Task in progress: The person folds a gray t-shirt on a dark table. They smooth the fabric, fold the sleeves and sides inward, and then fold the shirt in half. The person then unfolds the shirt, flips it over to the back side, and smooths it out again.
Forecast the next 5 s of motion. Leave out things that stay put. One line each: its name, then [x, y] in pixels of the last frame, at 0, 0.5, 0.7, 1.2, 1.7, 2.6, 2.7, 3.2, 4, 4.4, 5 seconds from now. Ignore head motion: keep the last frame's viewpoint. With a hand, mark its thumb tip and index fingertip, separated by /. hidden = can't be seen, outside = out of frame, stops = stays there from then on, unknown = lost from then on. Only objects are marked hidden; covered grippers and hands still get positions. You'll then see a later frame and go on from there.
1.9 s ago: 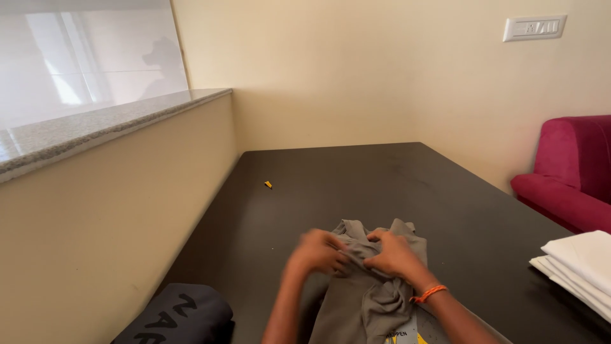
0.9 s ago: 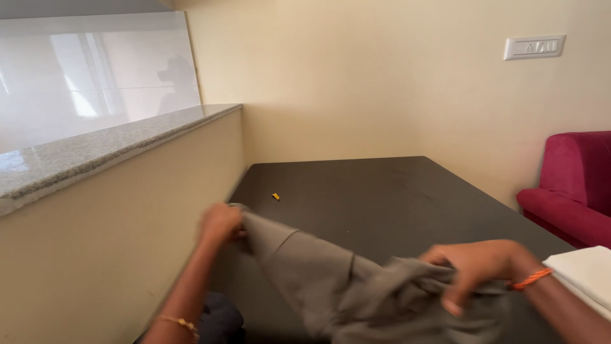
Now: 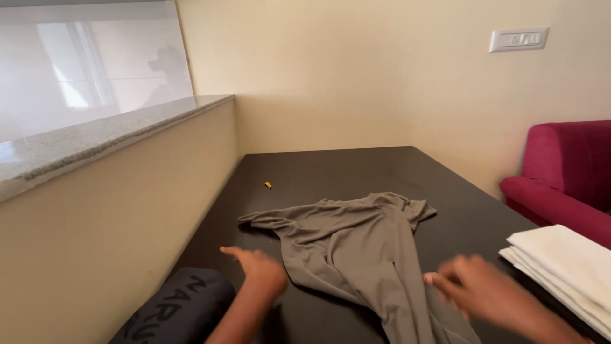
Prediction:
gray t-shirt: [358, 250] [360, 254] [368, 255] [362, 276] [352, 281] [365, 263] [361, 261] [352, 259] [356, 262] [348, 259] [349, 261]
left hand: [276, 278]/[267, 267] [315, 310]/[318, 277] [356, 293]/[325, 251] [285, 281]/[261, 264] [275, 311]/[249, 305] [304, 231]/[290, 237] [290, 221]/[282, 226] [292, 208]/[280, 205] [342, 235]/[341, 218] [339, 232]/[312, 212] [299, 225]/[299, 222]
right hand: [423, 277]/[449, 290] [410, 341]/[423, 343] [422, 295]/[415, 288] [494, 283]/[516, 291] [495, 307]/[492, 295] [463, 223]/[475, 216] [459, 214]/[464, 203] [368, 205]/[384, 199] [346, 224]/[342, 214] [342, 227]/[347, 214] [368, 227]/[373, 216]

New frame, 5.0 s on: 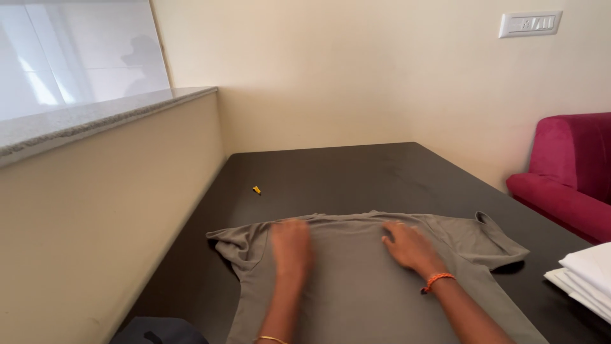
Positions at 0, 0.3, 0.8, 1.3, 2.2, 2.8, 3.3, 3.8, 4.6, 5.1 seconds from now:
gray t-shirt: [363, 282] [367, 285] [368, 281] [359, 279] [357, 294] [374, 297] [376, 295] [375, 290] [361, 267] [360, 275]
left hand: [301, 236]/[300, 233] [351, 248]/[345, 237] [341, 252]/[318, 227] [348, 241]/[331, 221] [336, 275]/[327, 248] [348, 308]/[321, 271] [347, 296]/[320, 264] [316, 274]/[300, 260] [324, 244]/[295, 222] [360, 303]/[344, 273]
right hand: [383, 238]/[387, 224] [355, 244]/[350, 232] [364, 240]/[365, 224] [354, 242]/[351, 229] [362, 275]/[365, 246] [406, 307]/[411, 270] [401, 292]/[407, 259] [427, 273]/[428, 257] [395, 239]/[402, 218] [361, 297]/[364, 269]

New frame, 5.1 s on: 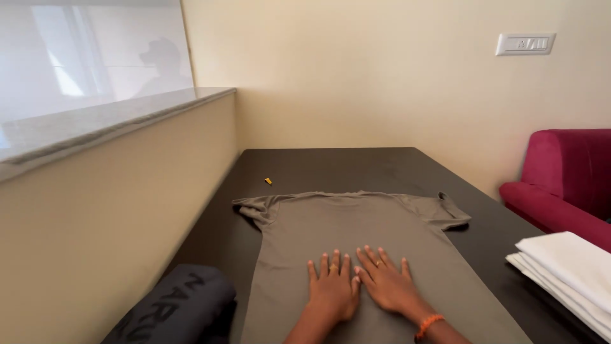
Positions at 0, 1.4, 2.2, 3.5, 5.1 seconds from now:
gray t-shirt: [358, 253] [364, 294] [365, 285] [366, 274] [359, 290]
left hand: [357, 277]/[344, 254] outside outside/[320, 309] [348, 296]/[335, 272] outside/[346, 331]
right hand: [358, 273]/[362, 251] outside/[490, 317] [415, 343]/[422, 303] [354, 307]/[349, 281] unknown

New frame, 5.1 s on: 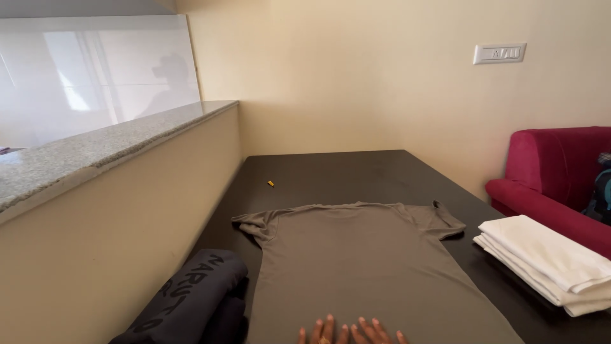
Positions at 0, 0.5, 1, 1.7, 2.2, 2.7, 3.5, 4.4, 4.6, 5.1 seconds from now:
gray t-shirt: [358, 272] [355, 268] [358, 270] [363, 260] [355, 268] [350, 267] [354, 281] [357, 279] [353, 278] [365, 275]

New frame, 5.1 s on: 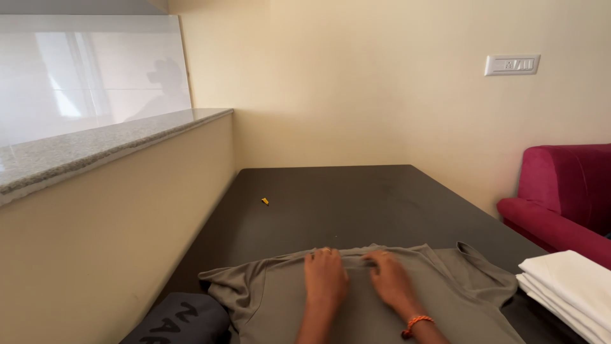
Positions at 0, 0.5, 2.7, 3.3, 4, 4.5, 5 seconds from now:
left hand: [337, 270]/[330, 260] [351, 273]/[334, 253] [349, 267]/[318, 247] [346, 271]/[316, 251] [321, 265]/[307, 248] [324, 265]/[302, 251] [358, 275]/[344, 259]
right hand: [376, 269]/[372, 258] [357, 267]/[366, 251] [345, 335]/[338, 335] [399, 225]/[400, 246] [329, 272]/[334, 253] [411, 250]/[401, 240] [357, 272]/[366, 256]

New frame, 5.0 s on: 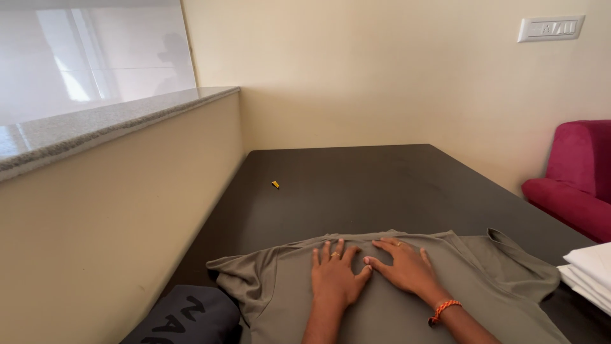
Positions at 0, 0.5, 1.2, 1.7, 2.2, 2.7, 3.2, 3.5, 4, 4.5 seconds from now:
gray t-shirt: [382, 298] [378, 295] [380, 292] [373, 284] [369, 279] [366, 277] [370, 277] [365, 280] [366, 270] [362, 269]
left hand: [369, 265]/[354, 247] [322, 258]/[303, 237] [352, 278]/[321, 256] [338, 255]/[312, 237] [336, 248]/[310, 230] [305, 250]/[280, 235] [342, 263]/[331, 242] [342, 259]/[328, 241] [345, 250]/[316, 227] [341, 249]/[324, 224]
right hand: [368, 262]/[378, 244] [399, 257]/[406, 233] [406, 293]/[407, 252] [394, 269]/[399, 239] [389, 259]/[396, 232] [382, 252]/[394, 232] [354, 275]/[349, 253] [355, 272]/[355, 249] [375, 239]/[383, 220] [365, 239]/[360, 228]

